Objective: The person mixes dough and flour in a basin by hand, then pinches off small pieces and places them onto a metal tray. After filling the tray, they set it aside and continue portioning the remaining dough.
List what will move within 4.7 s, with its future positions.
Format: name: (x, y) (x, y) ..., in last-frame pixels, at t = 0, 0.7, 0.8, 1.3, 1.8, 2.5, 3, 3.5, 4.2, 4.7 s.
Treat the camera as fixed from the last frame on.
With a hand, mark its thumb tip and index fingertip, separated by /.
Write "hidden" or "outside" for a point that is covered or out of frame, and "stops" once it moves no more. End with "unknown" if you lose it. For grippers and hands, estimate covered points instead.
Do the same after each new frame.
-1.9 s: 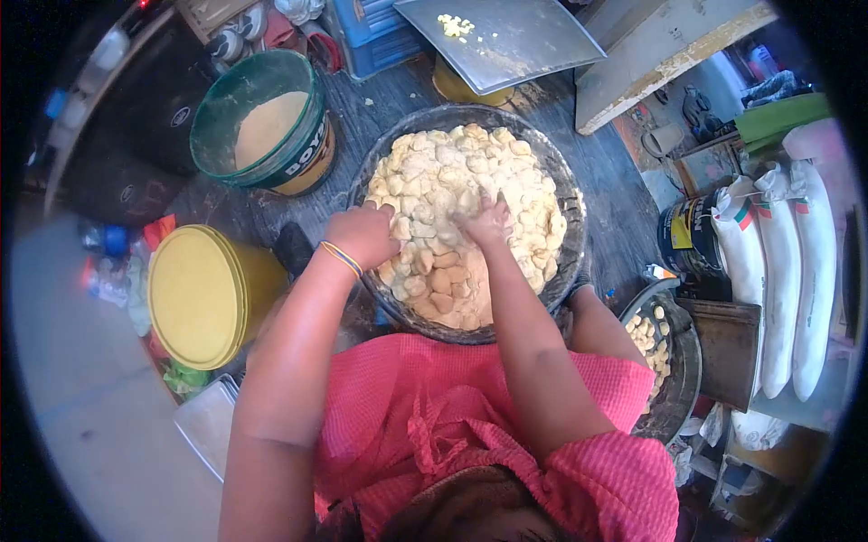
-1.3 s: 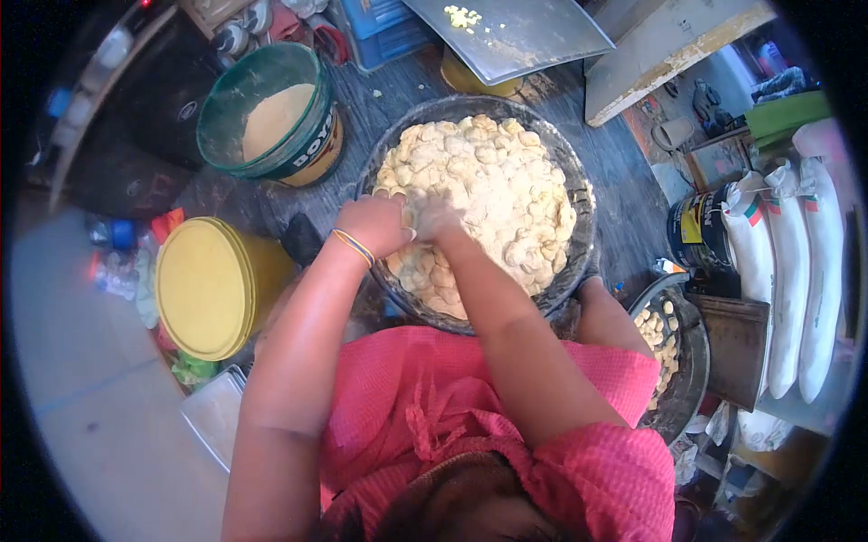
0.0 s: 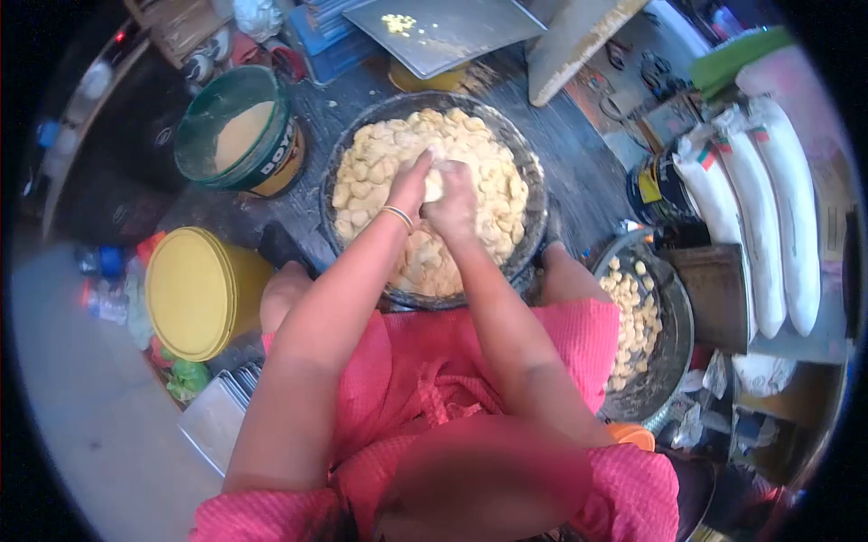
handful of dough pieces: (433, 186) (705, 311) hidden hidden hidden hidden hidden hidden hidden hidden
handful of dough pieces: hidden hidden hidden hidden hidden hidden (454, 207) (672, 334) hidden hidden
left hand: (427, 148)/(431, 156) (432, 201)/(418, 180) (430, 208)/(418, 187) (393, 214)/(358, 205) (416, 271)/(405, 219) (383, 244)/(387, 225) (450, 228)/(439, 218) (659, 353)/(671, 311) (408, 300)/(402, 287) (406, 269)/(397, 251)
right hand: (422, 196)/(437, 168) (645, 216)/(672, 195) (568, 198)/(587, 174) (447, 224)/(477, 206) (439, 240)/(446, 205) (469, 245)/(471, 232) (459, 223)/(470, 192) (699, 300)/(717, 288) (406, 304)/(403, 287) (395, 270)/(390, 238)

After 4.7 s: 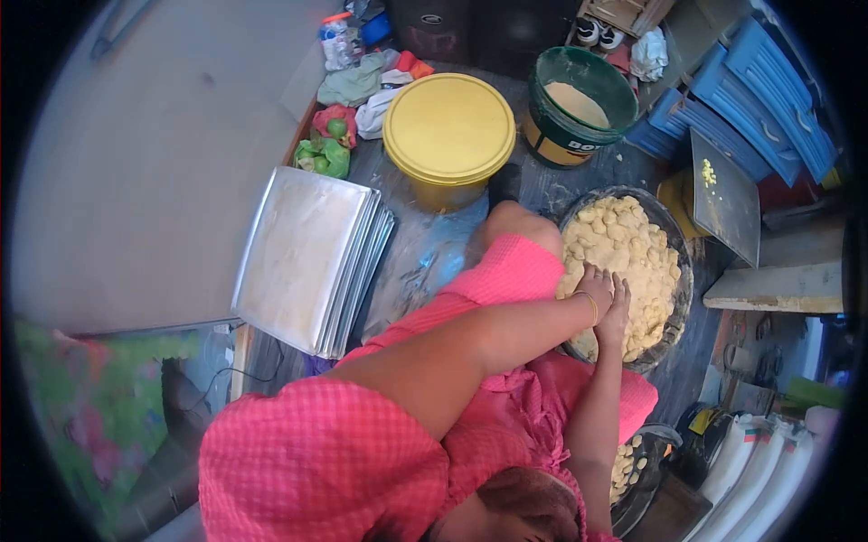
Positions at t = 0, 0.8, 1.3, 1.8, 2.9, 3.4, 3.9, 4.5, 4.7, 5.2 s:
small dough piece: hidden hidden hidden hidden hidden (291, 286) (470, 175) (572, 287) (543, 268) hidden
left hand: (603, 301)/(606, 287) (592, 211)/(590, 188) (494, 137)/(485, 118) (406, 251)/(401, 239) (376, 295)/(370, 285) (294, 294)/(294, 278) (471, 201)/(466, 167) (568, 296)/(571, 278) (541, 287)/(543, 263) (266, 298)/(267, 277)
right hand: (598, 294)/(618, 277) (593, 206)/(611, 182) (496, 128)/(493, 103) (403, 222)/(400, 203) (389, 257)/(372, 237) (312, 294)/(292, 276) (476, 207)/(475, 165) (560, 295)/(572, 271) (533, 269)/(541, 240) (299, 303)/(287, 278)

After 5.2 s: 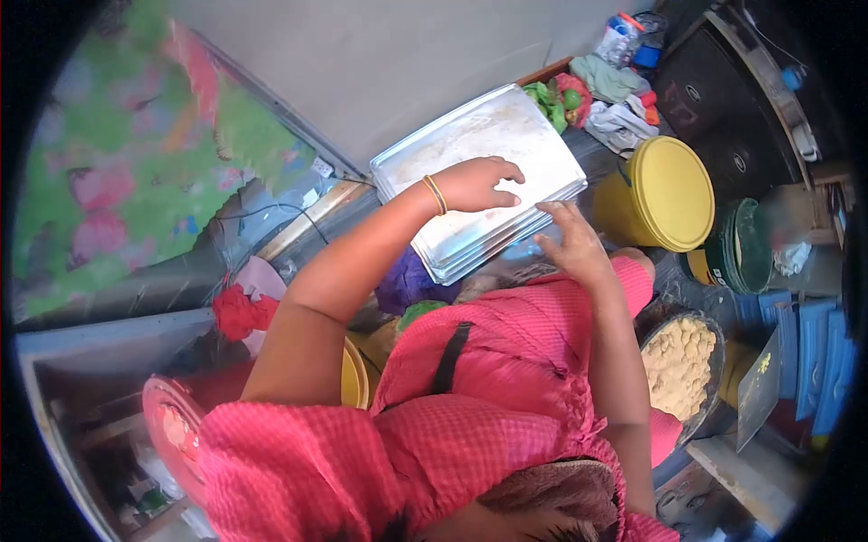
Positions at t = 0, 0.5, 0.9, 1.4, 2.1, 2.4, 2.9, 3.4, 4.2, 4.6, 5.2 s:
heap of floured dough pieces: (678, 366) (678, 366) (678, 366) (678, 366) (681, 387) stops
left hand: (515, 205)/(520, 186) (410, 276)/(401, 272) (488, 281)/(481, 276) (678, 338)/(688, 330) (701, 372)/(709, 362) (700, 373)/(707, 364) (707, 385)/(715, 376) (702, 382)/(709, 372) (695, 384)/(702, 375) stops
right hand: (542, 237)/(545, 206) (473, 281)/(469, 256) (515, 261)/(514, 239) (685, 329)/(696, 310) (651, 368)/(656, 386) (643, 385)/(658, 386) (642, 400)/(652, 398) (649, 412)/(654, 412) (667, 392)/(666, 394) (652, 412)/(662, 417) (673, 396)/(678, 397)

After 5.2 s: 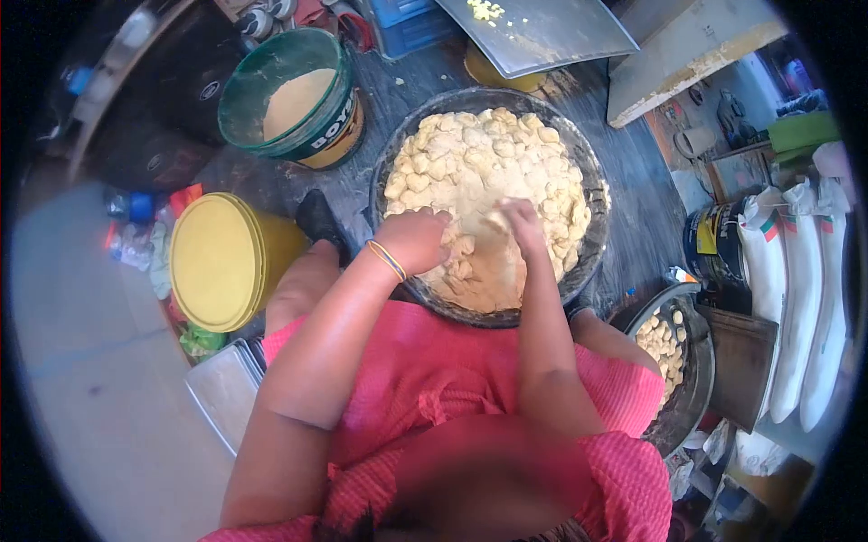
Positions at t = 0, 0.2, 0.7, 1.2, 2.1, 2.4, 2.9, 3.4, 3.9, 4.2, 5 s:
left hand: (446, 252)/(442, 220) (451, 256)/(443, 231) (451, 250)/(447, 217) (496, 189)/(490, 180) (482, 196)/(471, 175) (473, 199)/(459, 179) (468, 221)/(454, 199) (467, 213)/(454, 192) (452, 194)/(440, 183) (450, 181)/(441, 166) (467, 209)/(468, 193)
right hand: (500, 213)/(509, 192) (494, 210)/(519, 190) (517, 193)/(529, 186) (488, 210)/(496, 174) (499, 190)/(512, 179) (488, 213)/(505, 199) (481, 186)/(491, 171) (490, 206)/(493, 205) (482, 170)/(487, 152) (472, 192)/(473, 176) (468, 204)/(476, 182)

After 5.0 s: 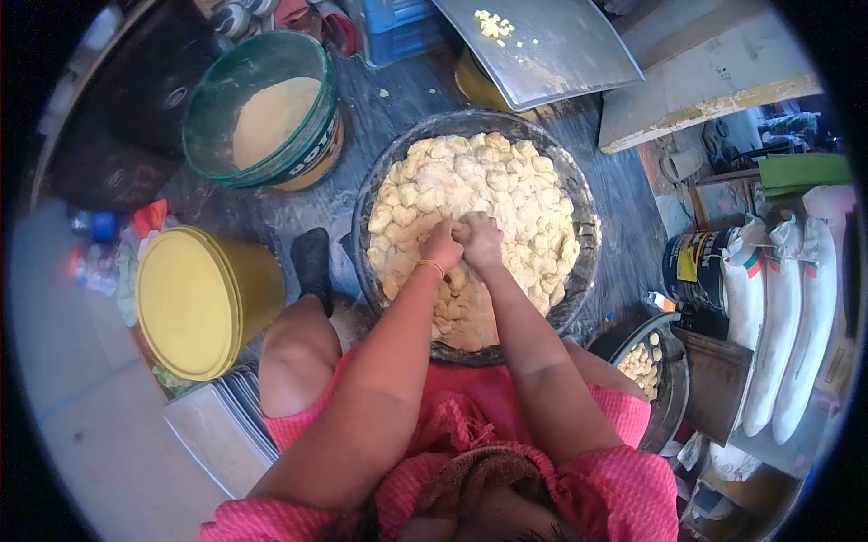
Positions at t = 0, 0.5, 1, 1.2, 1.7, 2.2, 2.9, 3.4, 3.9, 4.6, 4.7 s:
left hand: (457, 246)/(457, 227) (452, 254)/(454, 238) (456, 246)/(452, 237) (461, 262)/(456, 245) (459, 263)/(452, 247) (453, 236)/(438, 216) (454, 267)/(438, 245) (462, 266)/(451, 237) (461, 292)/(462, 275) (470, 289)/(478, 282) (476, 286)/(488, 275)
right hand: (458, 240)/(467, 216) (484, 235)/(491, 216) (475, 252)/(479, 246) (510, 231)/(508, 229) (473, 248)/(477, 236) (464, 271)/(460, 254) (462, 290)/(489, 272) (514, 240)/(539, 223) (492, 287)/(499, 275) (549, 286)/(551, 282) (555, 273)/(560, 268)

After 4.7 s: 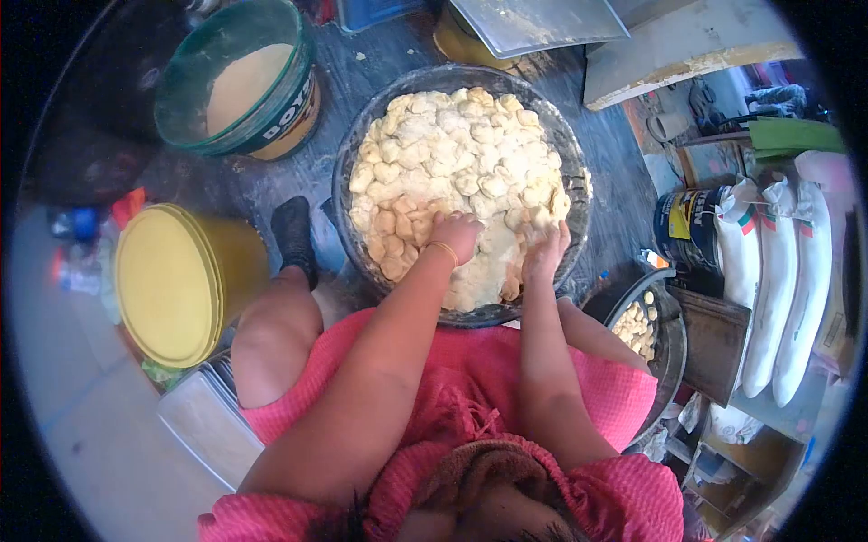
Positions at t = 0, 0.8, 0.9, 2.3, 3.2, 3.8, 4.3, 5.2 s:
left hand: (465, 243)/(478, 230) (473, 239)/(483, 218) (471, 239)/(481, 219) (438, 249)/(436, 244) (456, 255)/(462, 242) (455, 295)/(469, 279) (446, 297)/(451, 286) (470, 269)/(469, 251)
right hand: (548, 225)/(552, 220) (554, 204)/(551, 204) (538, 206)/(538, 206) (476, 248)/(481, 247) (477, 272)/(481, 249) (495, 281)/(491, 262) (499, 283)/(500, 273) (514, 273)/(526, 260)

